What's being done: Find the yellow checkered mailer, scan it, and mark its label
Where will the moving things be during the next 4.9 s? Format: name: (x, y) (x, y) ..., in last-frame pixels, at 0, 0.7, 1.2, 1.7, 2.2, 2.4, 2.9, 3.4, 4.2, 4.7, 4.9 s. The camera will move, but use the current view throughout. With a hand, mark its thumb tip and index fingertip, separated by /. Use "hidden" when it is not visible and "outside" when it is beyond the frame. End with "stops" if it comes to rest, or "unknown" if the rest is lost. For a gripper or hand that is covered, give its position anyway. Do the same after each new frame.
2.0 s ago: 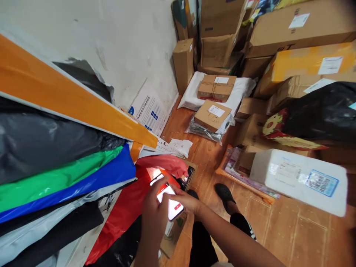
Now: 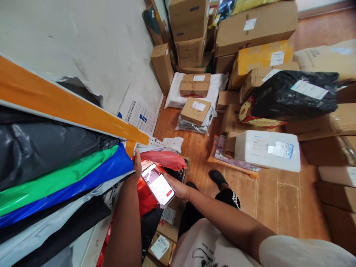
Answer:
smartphone: (159, 185) (157, 186) (158, 188) (160, 194) (199, 194) (191, 189) (174, 181) (169, 184) stops
red plastic mailer: hidden hidden (144, 191) (143, 193) (151, 184) (143, 192) (139, 206) (135, 215) stops
right hand: (161, 173)/(155, 176) (161, 172)/(151, 181) (160, 185)/(155, 179) (167, 220)/(157, 181) (209, 203)/(190, 180) (195, 180)/(184, 176) (176, 168)/(168, 171) (170, 168)/(162, 175) (168, 166)/(160, 175) (167, 166)/(159, 175) (168, 174)/(160, 174)

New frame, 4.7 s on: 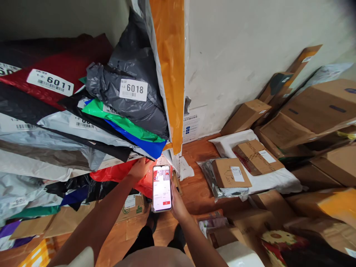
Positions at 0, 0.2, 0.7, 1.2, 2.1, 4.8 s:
smartphone: (162, 188) (161, 189) (170, 194) (189, 208) (190, 216) (182, 218)
red plastic mailer: (127, 174) (127, 174) (133, 175) (141, 173) (143, 173) (130, 174)
right hand: (173, 181)/(163, 178) (169, 186)/(163, 178) (169, 212)/(174, 183) (189, 220)/(197, 197) (192, 228)/(195, 203) (186, 225)/(183, 205)

